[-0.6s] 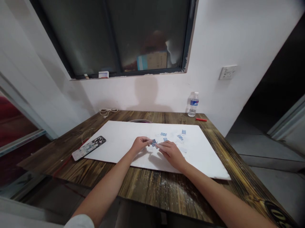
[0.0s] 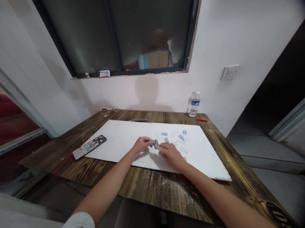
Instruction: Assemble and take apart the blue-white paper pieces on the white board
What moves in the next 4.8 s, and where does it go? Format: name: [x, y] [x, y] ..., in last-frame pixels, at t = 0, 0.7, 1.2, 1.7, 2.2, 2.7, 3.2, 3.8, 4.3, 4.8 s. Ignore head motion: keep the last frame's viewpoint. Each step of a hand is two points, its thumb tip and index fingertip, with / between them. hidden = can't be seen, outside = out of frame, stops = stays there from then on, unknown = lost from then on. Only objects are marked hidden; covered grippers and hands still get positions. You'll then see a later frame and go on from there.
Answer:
blue-white paper piece: [156, 142] [156, 143] [154, 141] [154, 141] [155, 144] [162, 147] [160, 145] [162, 155] stops
blue-white paper piece: [156, 146] [157, 147] [155, 144] [155, 144] [156, 147] [162, 148] [162, 146] [162, 143] [161, 145] [158, 153]
left hand: [155, 142]/[154, 145] [155, 143]/[155, 145] [153, 140]/[153, 142] [153, 140]/[152, 142] [156, 143]/[154, 144] [161, 147]/[159, 149] [159, 143]/[156, 147] [162, 151]/[161, 149] [162, 148]/[160, 150] [157, 155]/[158, 153]
right hand: [160, 152]/[153, 146] [160, 153]/[152, 147] [166, 155]/[163, 149] [167, 157]/[164, 153] [164, 154]/[164, 152] [162, 149]/[164, 151] [166, 147]/[165, 149] [166, 145]/[166, 147] [164, 147]/[163, 150] [174, 138]/[173, 140]

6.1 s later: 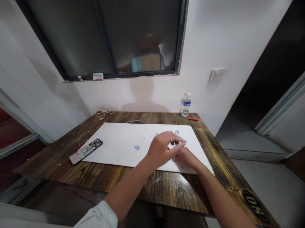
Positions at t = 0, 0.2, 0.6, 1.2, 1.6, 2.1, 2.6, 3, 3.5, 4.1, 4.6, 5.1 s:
blue-white paper piece stack: [172, 158] [172, 158] [170, 155] [161, 124] [158, 125] [155, 128] [158, 130] [158, 128] [161, 132] [162, 131] [162, 130] [159, 127]
blue-white paper piece: [169, 151] [169, 151] [169, 151] [169, 151] [169, 151] [169, 152] [165, 143] [161, 132] [161, 131] hidden hidden hidden
left hand: [184, 144]/[187, 144] [183, 122]/[184, 122] [176, 121]/[175, 122] [165, 126]/[163, 128] [159, 127]/[159, 129] [156, 130]/[156, 132] [158, 132]/[156, 136] [158, 130]/[158, 133] [160, 130]/[161, 135] [161, 133]/[161, 134] [161, 132]/[162, 134] [158, 129]/[158, 131]
right hand: [176, 158]/[174, 158] [176, 158]/[172, 157] [172, 156]/[173, 156] [162, 123]/[163, 125] [170, 149]/[165, 143] [170, 154]/[166, 151] [166, 147]/[165, 145] [161, 130]/[164, 131] [162, 130]/[163, 128] [163, 130]/[163, 131] [163, 130]/[163, 131] [161, 135]/[161, 133]

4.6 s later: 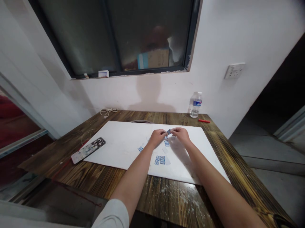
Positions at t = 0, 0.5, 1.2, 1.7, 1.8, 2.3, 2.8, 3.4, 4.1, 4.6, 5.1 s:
blue-white paper piece stack: [169, 132] [165, 128] [163, 127] [168, 130] [168, 130] [168, 131] [167, 129] [162, 126] stops
blue-white paper piece: [167, 143] [167, 143] [168, 141] [169, 131] [169, 131] hidden hidden hidden hidden hidden hidden
left hand: [167, 133]/[168, 135] [164, 130]/[164, 132] [162, 128]/[162, 130] [168, 132]/[166, 134] [168, 132]/[167, 134] [168, 133]/[167, 135] [167, 131]/[166, 133] [162, 127]/[161, 130] stops
right hand: [170, 131]/[170, 132] [168, 136]/[168, 135] [168, 140]/[167, 140] [170, 129]/[171, 130] [170, 128]/[171, 130] [170, 128]/[170, 130] [171, 128]/[171, 129] [167, 138]/[164, 138] [167, 139]/[164, 137] [167, 140]/[165, 138] [168, 143]/[169, 139]

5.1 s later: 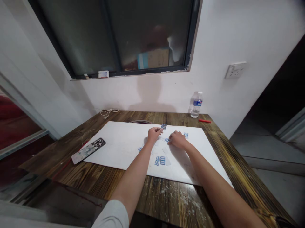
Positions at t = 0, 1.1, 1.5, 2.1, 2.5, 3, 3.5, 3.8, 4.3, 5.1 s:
blue-white paper piece stack: [164, 127] [164, 127] [166, 128] [168, 130] [168, 130] [169, 131] [170, 131] [170, 131] [170, 129] [155, 136]
blue-white paper piece: [167, 140] [169, 139] [169, 134] [168, 131] hidden hidden hidden hidden hidden hidden
left hand: [163, 129]/[163, 131] [163, 129]/[163, 131] [167, 130]/[165, 132] [168, 132]/[166, 134] [168, 132]/[167, 134] [168, 133]/[167, 134] [170, 134]/[168, 136] [170, 134]/[168, 135] [171, 132]/[169, 133] [153, 140]/[152, 142]
right hand: [168, 143]/[170, 139] [170, 140]/[167, 139] [168, 130]/[169, 132] [168, 129]/[169, 131] [168, 129]/[170, 131] [169, 128]/[171, 128] [169, 133]/[169, 134] [169, 132]/[169, 134] [169, 129]/[169, 131] [154, 137]/[152, 139]

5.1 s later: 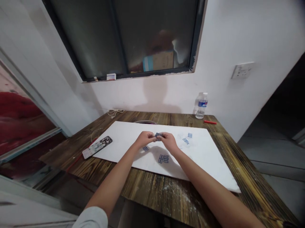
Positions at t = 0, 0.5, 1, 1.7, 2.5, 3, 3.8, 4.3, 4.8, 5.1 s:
blue-white paper piece stack: [159, 136] [144, 131] [148, 133] [151, 135] [155, 140] [156, 140] [155, 140] stops
blue-white paper piece: [145, 149] [145, 149] [148, 154] [153, 145] [155, 140] hidden hidden hidden hidden hidden
left hand: [157, 139]/[156, 141] [145, 133]/[144, 136] [149, 135]/[148, 139] [152, 137]/[150, 141] [155, 142]/[153, 145] [155, 143]/[153, 146] [155, 143]/[153, 145] stops
right hand: [157, 136]/[156, 138] [149, 156]/[144, 152] [150, 157]/[145, 157] [155, 145]/[152, 144] [157, 141]/[156, 141] [158, 139]/[157, 137] [158, 138]/[158, 139] stops

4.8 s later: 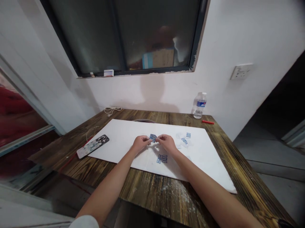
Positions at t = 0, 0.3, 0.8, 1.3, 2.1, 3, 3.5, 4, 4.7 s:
blue-white paper piece: [164, 159] [164, 159] [164, 159] [164, 158] [155, 139] hidden hidden hidden hidden
right hand: [156, 139]/[156, 140] [156, 139]/[156, 140] [160, 155]/[161, 151] [166, 162]/[164, 156] [158, 141]/[158, 140] [157, 140]/[157, 137] [168, 138]/[167, 134] [189, 136]/[189, 133] [188, 137]/[190, 134]

